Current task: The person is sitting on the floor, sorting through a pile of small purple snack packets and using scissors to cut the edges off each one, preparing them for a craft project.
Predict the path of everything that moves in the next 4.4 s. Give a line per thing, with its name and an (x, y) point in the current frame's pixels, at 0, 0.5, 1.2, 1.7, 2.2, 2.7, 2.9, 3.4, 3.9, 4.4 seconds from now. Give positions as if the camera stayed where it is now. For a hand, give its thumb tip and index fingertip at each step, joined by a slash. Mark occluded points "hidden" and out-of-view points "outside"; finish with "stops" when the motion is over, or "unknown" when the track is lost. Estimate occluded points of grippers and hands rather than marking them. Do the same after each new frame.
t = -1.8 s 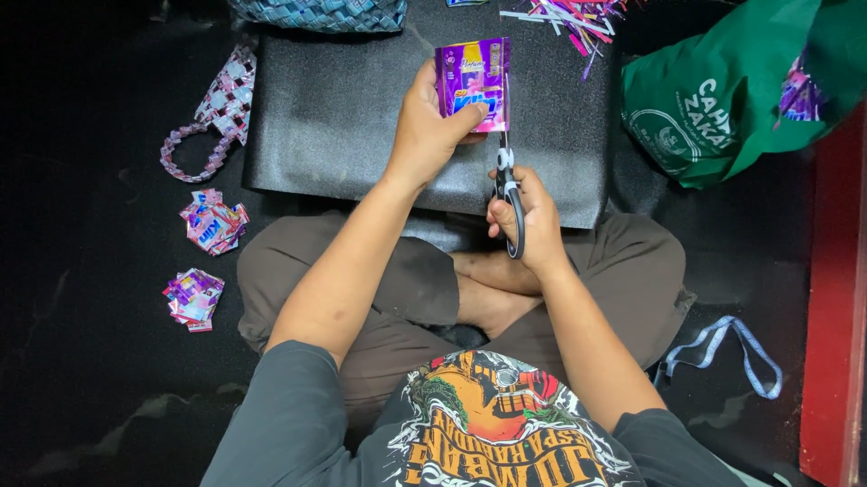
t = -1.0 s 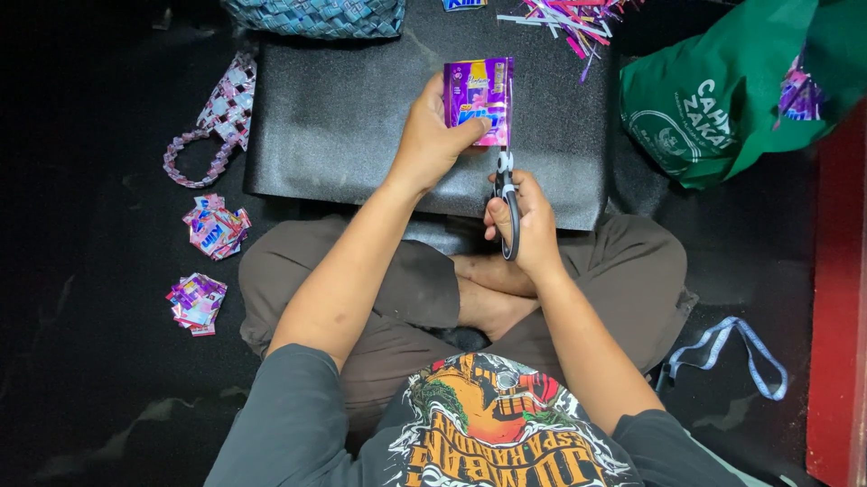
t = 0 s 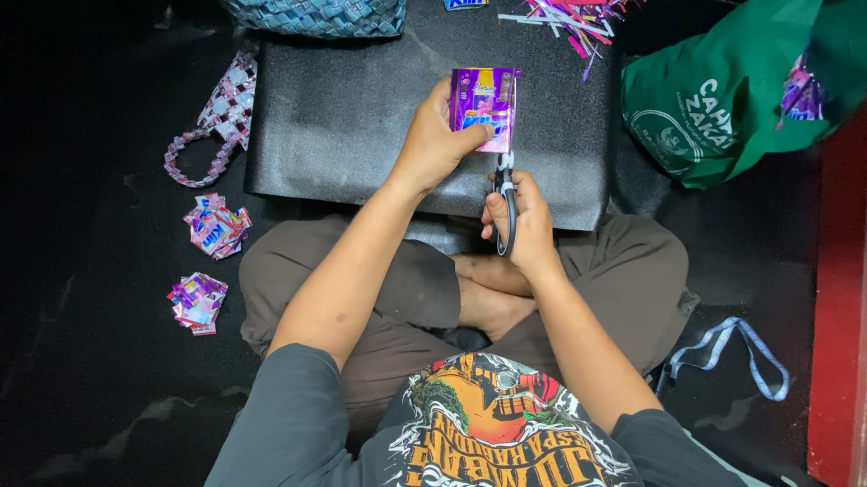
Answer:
black and grey scissors: (505, 170) (511, 176) (609, 125) (605, 120) (514, 182) (507, 180) stops
purple Klin sachet: (484, 110) (489, 117) (512, 139) (512, 123) (475, 87) (476, 91) (477, 92) (477, 94) (476, 94) (489, 105)
left hand: (492, 130)/(482, 87) (493, 138)/(485, 93) (487, 142)/(491, 103) (530, 145)/(517, 128) (492, 111)/(482, 88) (495, 116)/(483, 93) (495, 118)/(482, 96) (495, 118)/(483, 99) (495, 118)/(484, 99) (502, 129)/(490, 103)
right hand: (490, 191)/(492, 182) (494, 185)/(495, 180) (547, 157)/(584, 138) (540, 145)/(577, 126) (498, 218)/(494, 187) (491, 214)/(491, 186) (490, 212)/(491, 187) (489, 209)/(490, 187) (487, 207)/(489, 191) (493, 199)/(493, 189)

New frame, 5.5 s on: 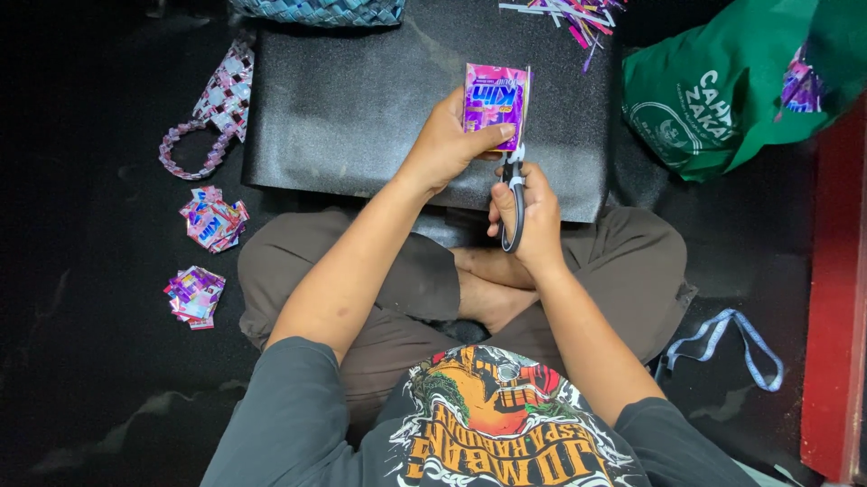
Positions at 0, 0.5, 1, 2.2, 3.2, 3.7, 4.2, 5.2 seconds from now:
black and grey scissors: (516, 165) (588, 127) (581, 101) (507, 160) (555, 140) (607, 117) (531, 155) (516, 168)
purple Klin sachet: (496, 107) (509, 118) (501, 101) (478, 81) (505, 95) (524, 134) (481, 85) (487, 93)
left hand: (510, 130)/(501, 103) (494, 154)/(501, 107) (513, 114)/(501, 105) (494, 97)/(482, 86) (502, 120)/(496, 103) (513, 136)/(523, 126) (499, 103)/(498, 98) (502, 107)/(501, 95)
right hand: (494, 181)/(498, 176) (535, 157)/(567, 138) (530, 137)/(557, 115) (486, 191)/(493, 173) (523, 164)/(539, 151) (547, 147)/(581, 127) (506, 187)/(513, 162) (496, 202)/(499, 177)

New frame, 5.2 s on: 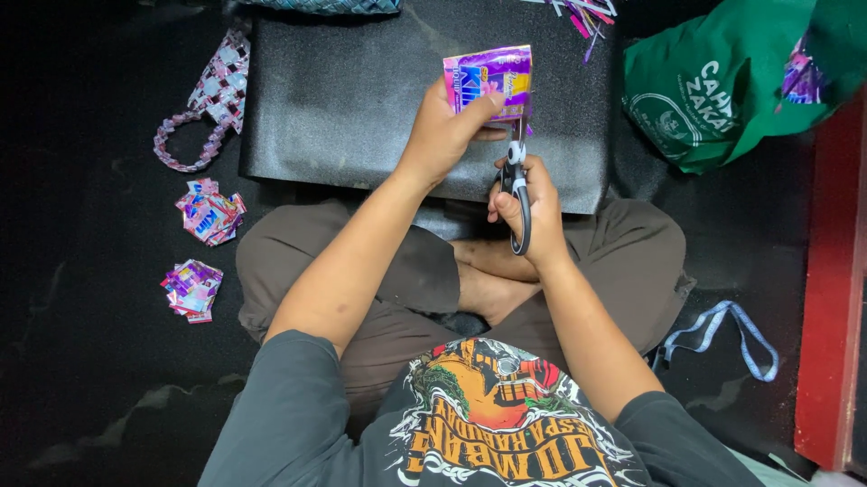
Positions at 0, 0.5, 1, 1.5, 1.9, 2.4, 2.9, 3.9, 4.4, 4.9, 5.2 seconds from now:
black and grey scissors: (518, 160) (519, 158) (518, 158) (519, 158) (518, 153) (517, 169) (500, 165) (500, 161) (507, 155) (512, 155) (571, 135)
purple Klin sachet: (488, 82) (483, 83) (480, 82) (485, 94) (490, 94) (480, 55) (499, 75) (499, 83) (507, 95) (480, 86) (425, 53)
left hand: (503, 97)/(502, 85) (503, 99)/(488, 80) (502, 100)/(487, 78) (506, 111)/(491, 77) (506, 109)/(499, 95) (476, 74)/(465, 54) (491, 86)/(471, 62) (493, 94)/(474, 65) (503, 107)/(485, 77) (492, 99)/(478, 80) (426, 50)/(424, 30)
right hand: (497, 194)/(500, 169) (501, 192)/(500, 169) (499, 190)/(501, 171) (499, 188)/(502, 171) (496, 180)/(503, 167) (499, 193)/(498, 180) (481, 194)/(485, 174) (478, 188)/(485, 175) (485, 178)/(491, 169) (489, 181)/(497, 169) (542, 160)/(558, 150)

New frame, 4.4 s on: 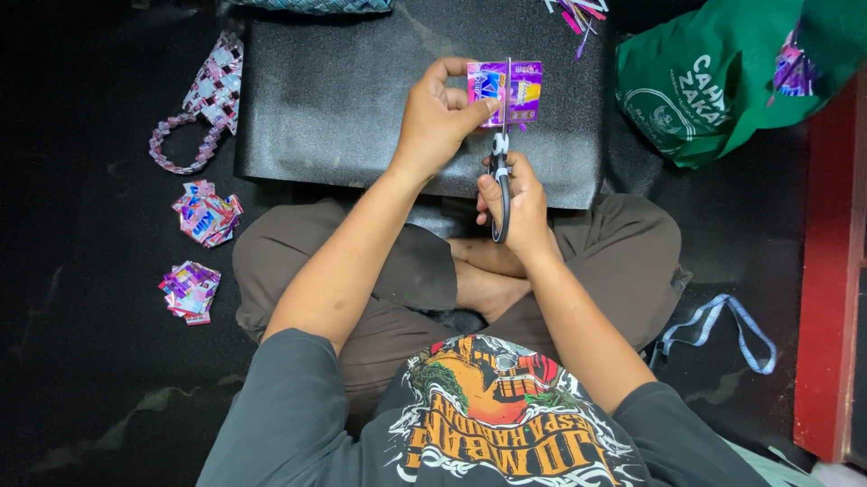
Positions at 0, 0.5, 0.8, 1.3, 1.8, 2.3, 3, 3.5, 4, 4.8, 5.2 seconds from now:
black and grey scissors: (501, 152) (506, 152) (565, 130) (574, 128) stops
purple Klin sachet: (501, 92) (474, 83) (418, 51) (427, 59) (315, 71) (304, 82) stops
small purple sachet piece: hidden (541, 36) (541, 36) (541, 36) (541, 36) (446, 46) (319, 59) (327, 59) (335, 70) stops
thin purple and pink wrapper strips: (514, 116) (514, 116) (514, 116) (514, 116) (514, 116) (506, 99) (500, 89) (546, 27) stops
left hand: (497, 104)/(479, 74) (486, 96)/(472, 78) (419, 48)/(417, 28) (423, 57)/(419, 45) (307, 66)/(287, 55) (375, 53)/(373, 34) (315, 71)/(308, 60) (339, 52)/(318, 42) (489, 136)/(497, 111) stops
right hand: (480, 175)/(486, 166) (484, 178)/(493, 166) (537, 156)/(553, 146) (554, 157)/(585, 143) (560, 152)/(590, 134) (477, 53)/(481, 58) (471, 122)/(484, 116) (639, 12)/(642, 2) (764, 90)/(774, 89) (780, 79)/(779, 74) (828, 61)/(832, 60)

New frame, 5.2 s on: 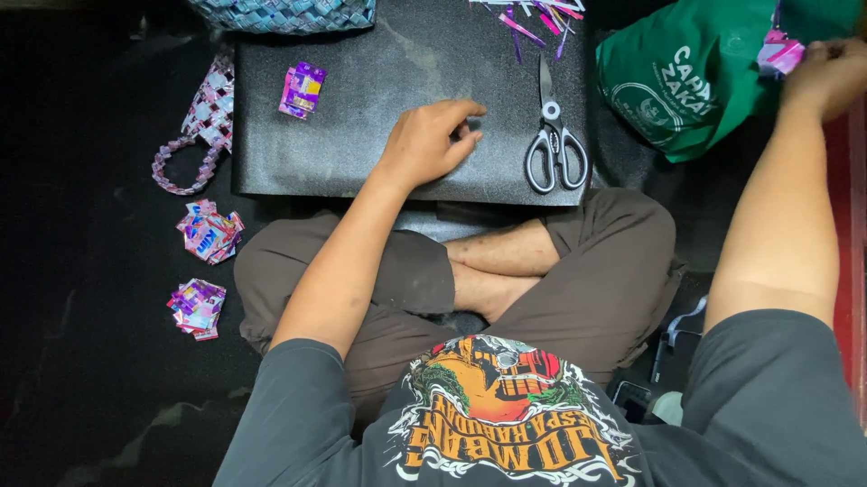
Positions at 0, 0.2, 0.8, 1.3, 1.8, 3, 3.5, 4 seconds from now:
small pink wrapper piece: hidden hidden (497, 114) (365, 36) (303, 71) stops
pink and blue wrapper piece: hidden hidden hidden hidden hidden (513, 93) (312, 65) (337, 102)
left hand: (477, 135)/(482, 113) (482, 136)/(487, 117) (498, 123)/(495, 123) (341, 54)/(358, 34) (285, 74)/(304, 60) (483, 103)/(486, 73) (313, 75)/(303, 58) (318, 55)/(298, 39)
right hand: (813, 42)/(817, 41) (825, 11)/(844, 17) (515, 62)/(512, 59) (730, 19)/(733, 10) (758, 75)/(743, 70) (526, 107)/(532, 99) (766, 41)/(776, 35) (761, 69)/(753, 65)

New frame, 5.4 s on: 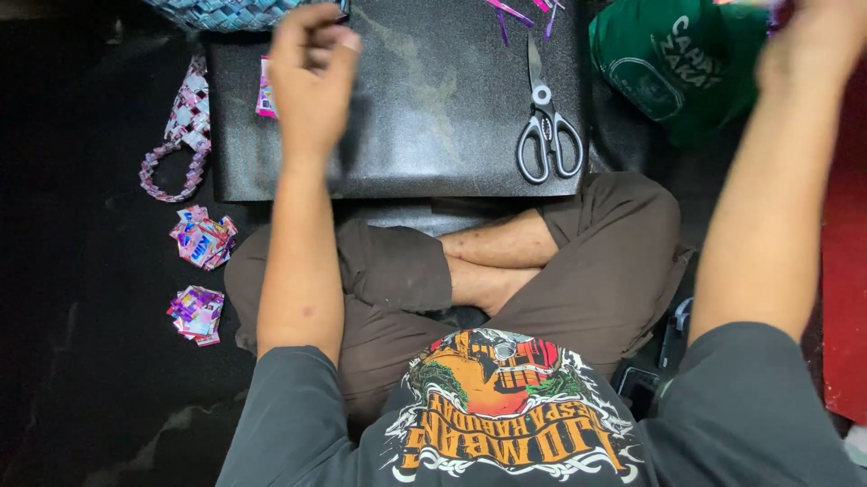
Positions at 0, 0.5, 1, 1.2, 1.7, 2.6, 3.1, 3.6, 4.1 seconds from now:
red and pink wrapper pieces: hidden (479, 97) (304, 77) (303, 91) (298, 85) stops
bunch of purple Klin sachets: hidden hidden hidden hidden hidden (466, 73) (424, 58) (411, 76) (392, 72)
purple Klin sachet: hidden hidden hidden hidden hidden (473, 141) (457, 114) (492, 104) (461, 85)
left hand: (352, 40)/(339, 16) (464, 92)/(461, 87) (289, 71)/(283, 76) (286, 83)/(273, 75) (280, 52)/(271, 43) (463, 102)/(459, 82) (414, 65)/(409, 54) (399, 67)/(354, 19) (458, 94)/(448, 77)

